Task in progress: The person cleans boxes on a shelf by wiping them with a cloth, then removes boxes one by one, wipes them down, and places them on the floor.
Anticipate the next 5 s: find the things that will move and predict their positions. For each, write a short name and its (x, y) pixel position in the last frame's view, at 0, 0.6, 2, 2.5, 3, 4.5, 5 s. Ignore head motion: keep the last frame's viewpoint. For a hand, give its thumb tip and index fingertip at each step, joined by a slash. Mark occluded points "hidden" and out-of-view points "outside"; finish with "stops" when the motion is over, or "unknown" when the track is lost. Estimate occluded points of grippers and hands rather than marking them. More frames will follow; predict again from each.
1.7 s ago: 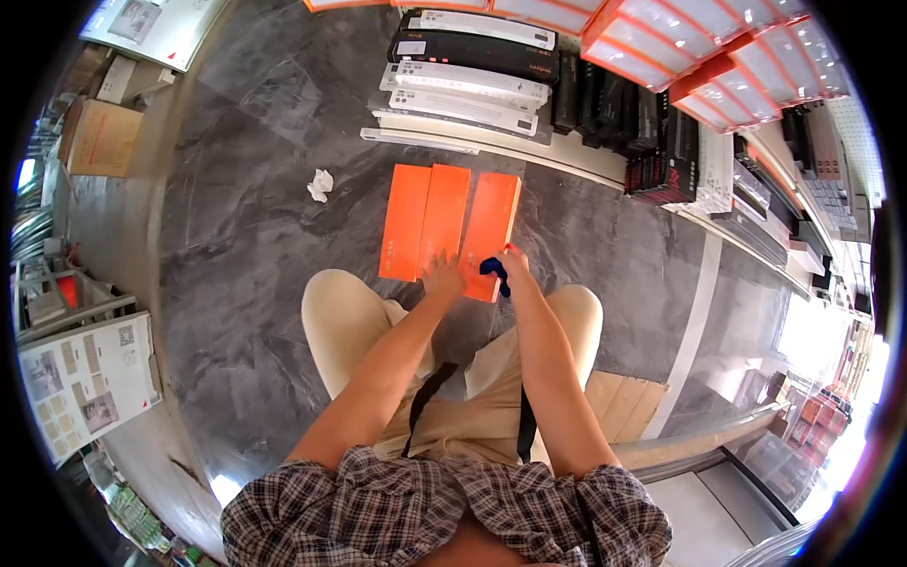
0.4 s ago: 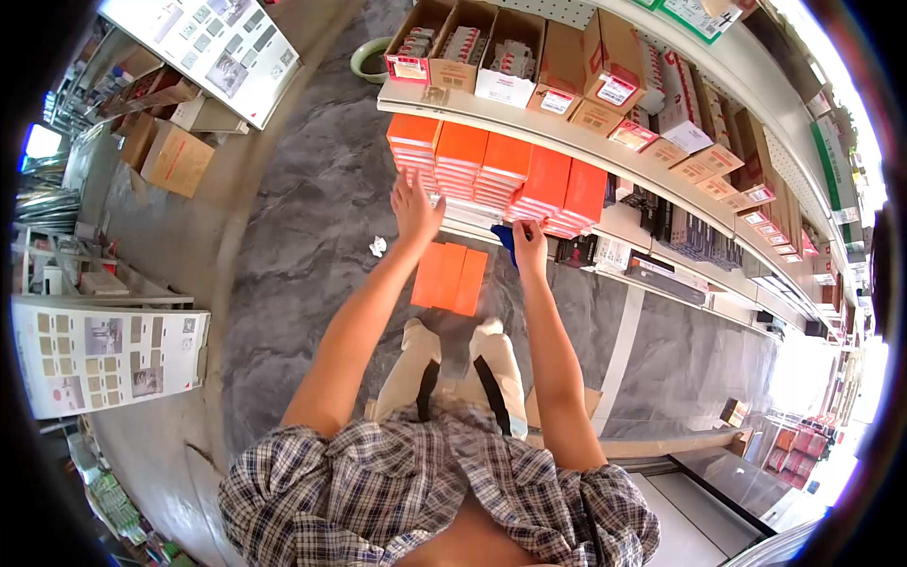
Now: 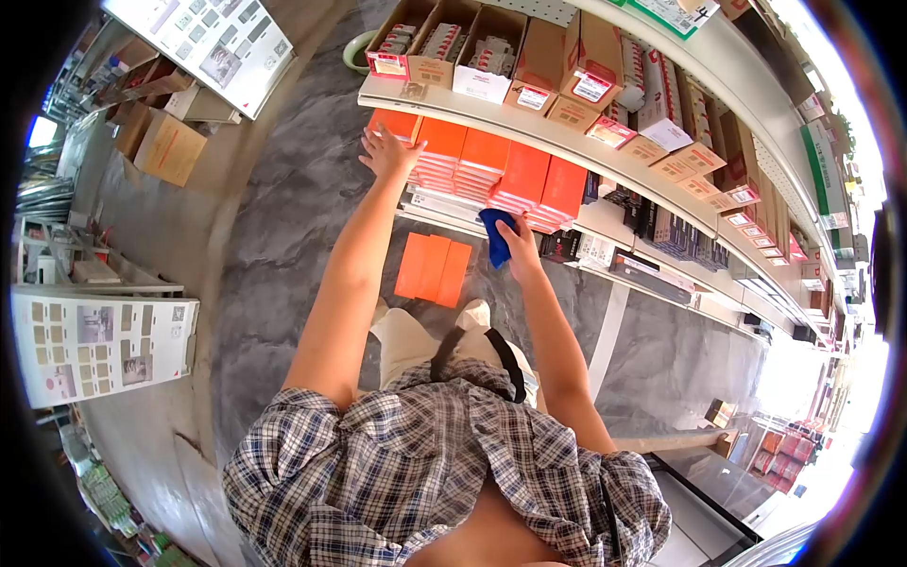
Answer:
blue cloth: (496, 234) (489, 225) (474, 147) (477, 150) (487, 157) (468, 150) (478, 159)
long orange box: (394, 125) (422, 141) (514, 163) (509, 177) (512, 179) (519, 187) (520, 190)
left hand: (425, 142)/(375, 123) (419, 173)/(392, 133) (458, 176)/(468, 124) (446, 182)/(456, 127) (451, 174)/(461, 125) (458, 195)/(459, 142) (461, 193)/(461, 142)
right hand: (498, 221)/(498, 215) (489, 220)/(504, 213) (474, 165)/(478, 144) (476, 165)/(483, 145) (486, 166)/(490, 149) (476, 167)/(476, 149) (477, 179)/(481, 160)

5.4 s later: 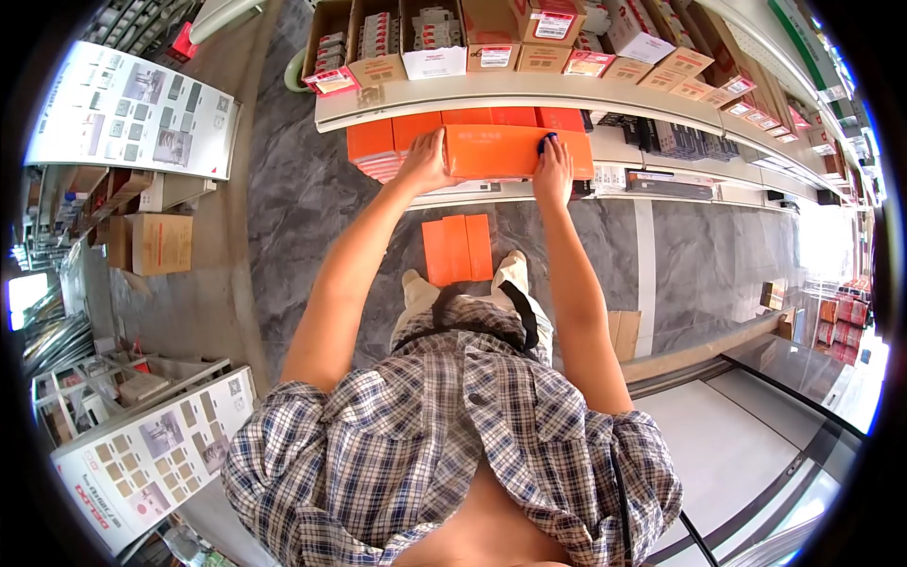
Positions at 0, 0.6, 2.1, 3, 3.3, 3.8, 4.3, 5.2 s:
blue cloth: (547, 142) (493, 131) (564, 125) (563, 139) (510, 155) (514, 138) (511, 162) (463, 295)
long orange box: (517, 152) (498, 146) (501, 142) (501, 143) (503, 142) (511, 135) (502, 155) (450, 249)
left hand: (460, 180)/(441, 126) (440, 176)/(418, 120) (482, 172)/(487, 123) (481, 172)/(486, 123) (486, 167)/(486, 119) (472, 180)/(475, 131) (464, 194)/(460, 141) (442, 295)/(424, 256)
right hand: (539, 156)/(543, 138) (495, 145)/(494, 127) (559, 135)/(565, 121) (556, 152)/(563, 137) (509, 175)/(512, 148) (519, 151)/(516, 132) (515, 177)/(510, 156) (451, 259)/(448, 271)

